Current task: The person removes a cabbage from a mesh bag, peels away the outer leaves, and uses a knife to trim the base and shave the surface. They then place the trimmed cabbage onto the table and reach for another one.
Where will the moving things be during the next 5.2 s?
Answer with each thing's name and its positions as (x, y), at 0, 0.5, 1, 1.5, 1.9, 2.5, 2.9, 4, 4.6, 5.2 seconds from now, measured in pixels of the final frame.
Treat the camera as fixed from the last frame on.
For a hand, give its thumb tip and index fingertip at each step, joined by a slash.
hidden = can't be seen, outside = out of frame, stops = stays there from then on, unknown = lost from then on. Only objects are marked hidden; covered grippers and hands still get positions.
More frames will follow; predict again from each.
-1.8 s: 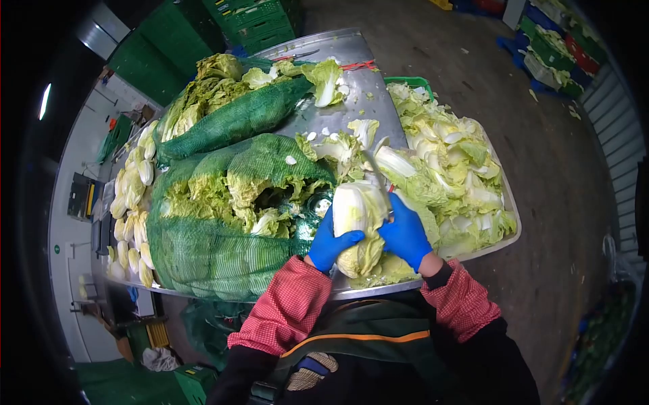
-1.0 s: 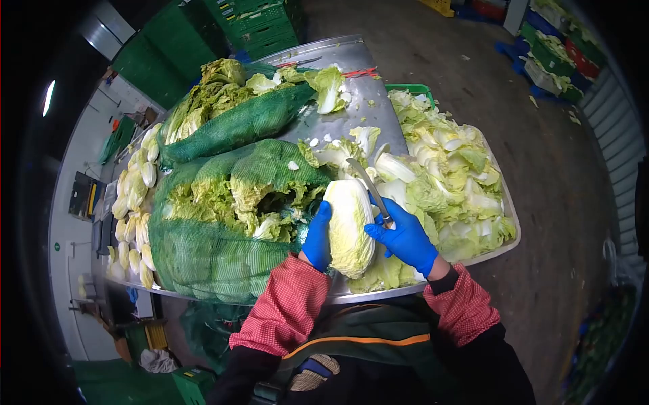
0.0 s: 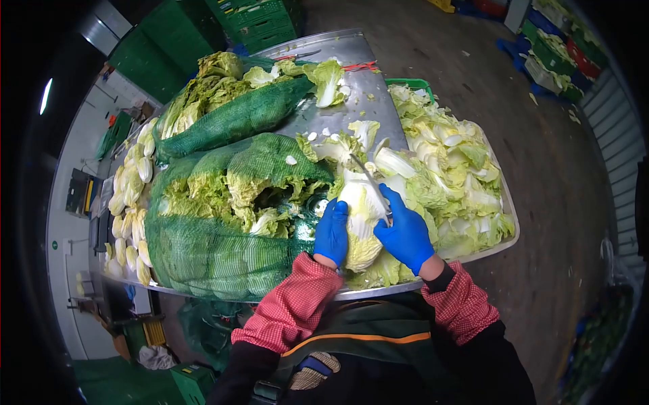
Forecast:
small pale napa cabbage: (360, 225) (357, 219) (352, 229) (361, 233) (358, 232) (366, 240) (339, 242) (341, 244) (352, 243) (329, 254)
curved trimming knife: (375, 189) (378, 186) (372, 186) (377, 193) (373, 194) (379, 198) (407, 191) (409, 202) (374, 198) (380, 193)
left hand: (343, 204)/(349, 197) (327, 185)/(362, 185) (354, 216)/(349, 198) (363, 221)/(358, 202) (349, 213)/(360, 203) (359, 223)/(364, 210) (316, 208)/(364, 204) (319, 221)/(355, 221) (328, 211)/(366, 209) (314, 229)/(342, 221)
right hand: (380, 222)/(383, 189) (365, 220)/(372, 189) (364, 219)/(373, 199) (378, 219)/(384, 197) (375, 227)/(376, 197) (382, 234)/(386, 211) (401, 214)/(412, 191) (401, 224)/(394, 205) (370, 227)/(370, 210) (370, 222)/(363, 212)

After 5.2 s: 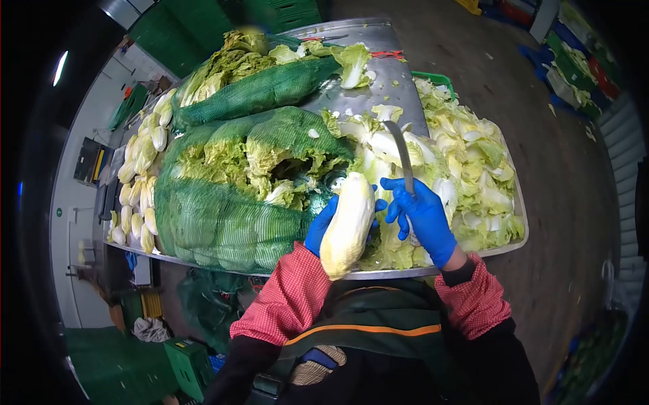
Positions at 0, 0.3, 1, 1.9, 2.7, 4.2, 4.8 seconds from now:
small pale napa cabbage: (347, 225) (371, 210) (327, 206) (331, 215) (334, 178) (138, 198) (142, 194)
large napa cabbage: hidden hidden hidden hidden hidden (231, 160) (278, 151)
curved trimming knife: (406, 167) (391, 169) (326, 175) (346, 178) (339, 144) (303, 143) (336, 147)
pile of loose cabbage leaves: (404, 170) (404, 170) (404, 170) (404, 170) (404, 170) (404, 170) (425, 172)
left hand: (335, 197)/(364, 194) (321, 187)/(345, 172) (301, 198)/(297, 178) (308, 179)/(343, 190) (269, 168)/(291, 150) (125, 177)/(137, 174) (276, 164)/(254, 124)
right hand: (394, 193)/(386, 185) (385, 191)/(379, 183) (314, 207)/(320, 178) (361, 205)/(362, 178) (328, 151)/(327, 147) (290, 164)/(298, 154) (383, 187)/(395, 175)

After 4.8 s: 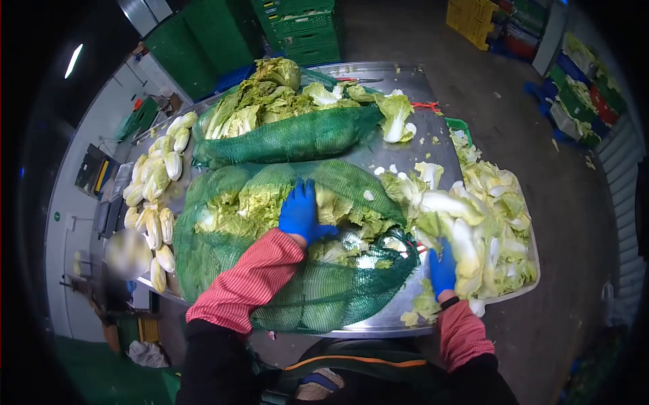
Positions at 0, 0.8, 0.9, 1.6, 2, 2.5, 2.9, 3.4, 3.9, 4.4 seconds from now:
large napa cabbage: (330, 211) (379, 241) (401, 250) (418, 263) (418, 261) (417, 268) (415, 273) (422, 273) (407, 274) (404, 268)
curved trimming knife: (408, 222) (441, 227) (469, 226) (455, 262) (440, 247) (449, 244) (447, 264) (451, 250) (447, 271) (463, 269)
pile of loose cabbage leaves: (461, 231) (492, 231) stops
left hand: (333, 228)/(308, 181) (361, 230)/(362, 216) (385, 238)/(390, 236) (424, 271)/(404, 231) (422, 269)/(403, 229) (409, 266)/(399, 240) (417, 254)/(405, 246) (441, 259)/(433, 236) (391, 230)/(378, 210) (424, 236)/(411, 228)
right hand: (432, 251)/(442, 238) (435, 250)/(431, 242) (460, 243)/(453, 238) (455, 279)/(454, 272) (450, 267)/(449, 263) (455, 260)/(459, 259) (437, 285)/(450, 278) (443, 265)/(450, 258) (435, 288)/(441, 284) (449, 294)/(455, 288)

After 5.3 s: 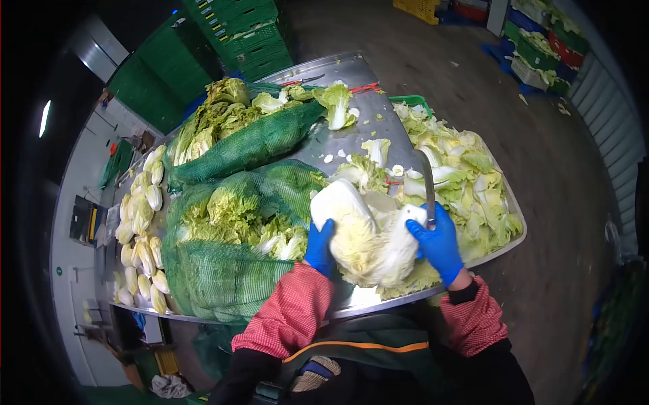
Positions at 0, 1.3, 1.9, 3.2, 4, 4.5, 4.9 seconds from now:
large napa cabbage: (347, 225) (344, 244) (346, 236) (331, 232) (350, 245) (353, 226) (357, 229)
curved trimming knife: (429, 190) (461, 177) (371, 216) (397, 199) (384, 204) (374, 211) (377, 200)
left hand: (334, 224)/(332, 207) (310, 222)/(320, 215) (334, 223)/(336, 208) (292, 209)/(335, 196) (314, 227)/(344, 219) (355, 229)/(335, 205) (374, 241)/(335, 205)
right hand: (406, 224)/(416, 208) (438, 211)/(441, 197) (365, 241)/(371, 212) (389, 232)/(402, 199) (382, 238)/(378, 214) (358, 242)/(375, 195) (367, 243)/(381, 202)

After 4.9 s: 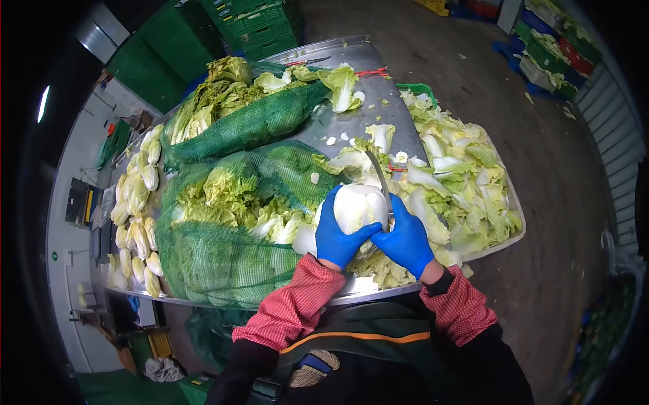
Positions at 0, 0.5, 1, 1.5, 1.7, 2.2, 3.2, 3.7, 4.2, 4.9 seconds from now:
large napa cabbage: (360, 215) (361, 224) (335, 212) (314, 197) (330, 196) (332, 202) (346, 222) (348, 225) (345, 225) (351, 231)
curved trimming knife: (383, 186) (409, 188) (401, 173) (397, 181) (326, 215) (379, 188) (369, 181) (367, 190) (395, 172) (380, 184)
left hand: (378, 228)/(339, 189) (361, 218)/(343, 193) (296, 196)/(331, 185) (274, 187)/(309, 171) (302, 180)/(332, 174) (286, 186)/(324, 167) (313, 186)/(354, 185) (353, 226)/(334, 193) (321, 205)/(346, 199) (322, 212)/(345, 211)
right hand: (370, 230)/(387, 188) (406, 229)/(402, 199) (395, 205)/(397, 184) (385, 218)/(391, 204) (350, 233)/(352, 211) (379, 213)/(378, 202) (361, 214)/(362, 195) (363, 229)/(367, 195) (393, 217)/(389, 193) (380, 214)/(375, 199)

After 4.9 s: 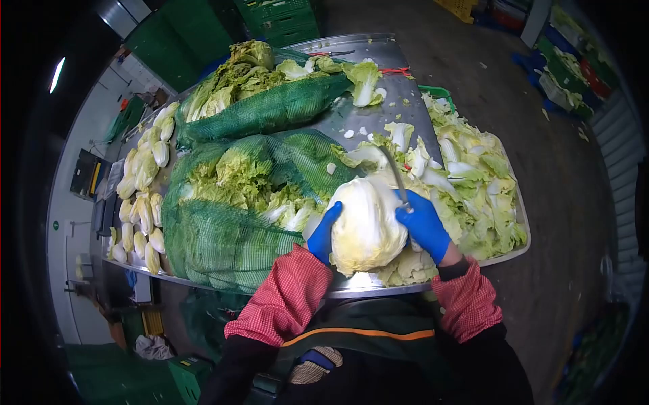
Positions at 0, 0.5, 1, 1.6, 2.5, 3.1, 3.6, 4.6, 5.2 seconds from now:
large napa cabbage: (364, 225) (366, 204) (366, 214) (357, 219) (359, 226) (360, 210) (357, 216) (369, 219) (343, 218)
curved trimming knife: (398, 180) (395, 177) (389, 181) (417, 179) (414, 193) (397, 179) (386, 182) (382, 186) (418, 186)
left hand: (338, 202)/(360, 204) (323, 179)/(362, 174) (364, 208)/(355, 184) (339, 198)/(362, 199) (333, 202)/(370, 202) (335, 183)/(371, 188) (367, 230)/(348, 191) (378, 239)/(358, 189) (317, 190)/(358, 179)
right hand: (395, 210)/(391, 195) (390, 208)/(387, 193) (381, 222)/(391, 184) (408, 208)/(413, 180) (408, 216)/(410, 189) (387, 206)/(387, 189) (389, 212)/(386, 194) (386, 223)/(390, 179) (397, 203)/(417, 163)

